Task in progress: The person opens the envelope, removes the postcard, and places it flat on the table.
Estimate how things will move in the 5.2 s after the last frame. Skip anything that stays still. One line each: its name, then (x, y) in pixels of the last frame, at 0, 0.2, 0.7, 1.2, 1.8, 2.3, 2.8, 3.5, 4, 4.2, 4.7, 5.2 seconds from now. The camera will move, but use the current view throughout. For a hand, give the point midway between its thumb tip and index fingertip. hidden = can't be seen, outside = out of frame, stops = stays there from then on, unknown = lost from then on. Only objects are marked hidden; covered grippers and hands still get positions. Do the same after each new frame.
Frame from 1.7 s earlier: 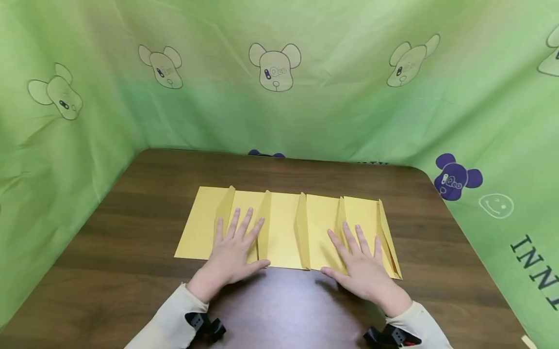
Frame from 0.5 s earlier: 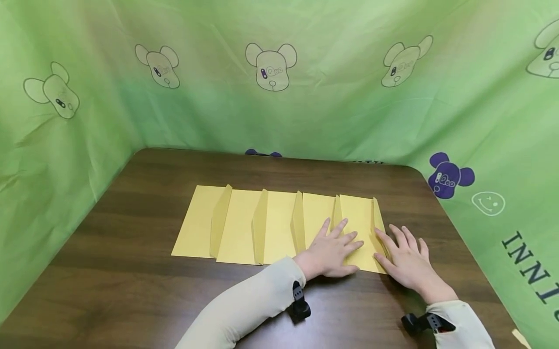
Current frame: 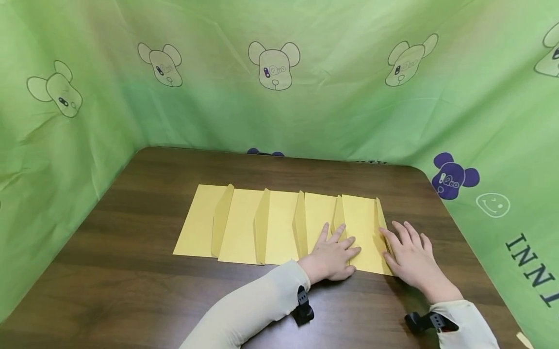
right hand: (398, 242) (403, 242) (402, 243) (403, 240) (399, 233) stops

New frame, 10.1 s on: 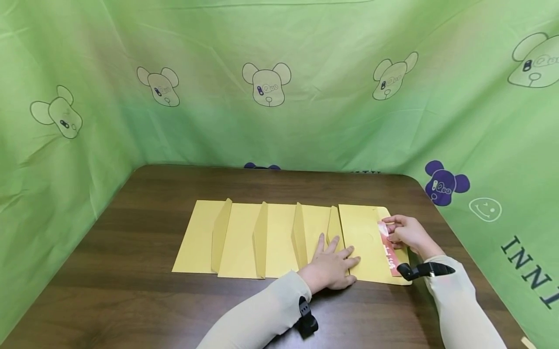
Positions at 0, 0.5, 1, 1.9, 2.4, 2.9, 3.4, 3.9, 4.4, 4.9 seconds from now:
red postcard with white characters: (390, 251) (391, 249) (392, 247) (396, 246) (400, 245) (405, 244) (411, 237) (405, 225) (395, 217) (383, 209)
right hand: (400, 231) (403, 229) (408, 228) (418, 228) (425, 226) (434, 225) (442, 218) (437, 207) (430, 200) (414, 192)

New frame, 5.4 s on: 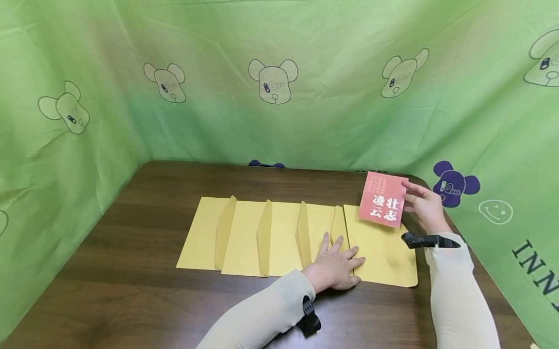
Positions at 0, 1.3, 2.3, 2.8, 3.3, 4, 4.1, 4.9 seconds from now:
red postcard with white characters: (383, 200) (369, 183) (366, 185) (363, 189) stops
right hand: (417, 187) (401, 186) (398, 192) (397, 192) (400, 193) (399, 188) (399, 189) (377, 212)

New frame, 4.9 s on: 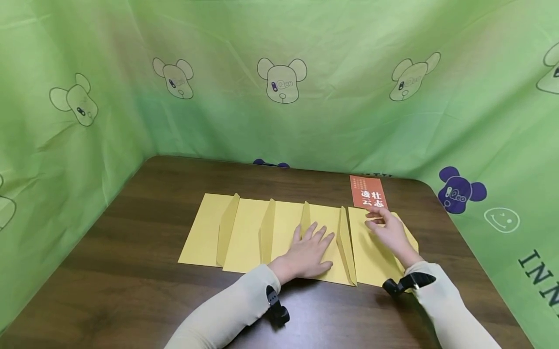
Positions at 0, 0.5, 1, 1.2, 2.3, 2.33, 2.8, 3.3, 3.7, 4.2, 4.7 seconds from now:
right hand: (381, 215) (356, 229) (346, 245) (347, 248) (369, 251) (369, 251) (370, 254) (369, 255) (368, 250) (365, 247) (362, 248)

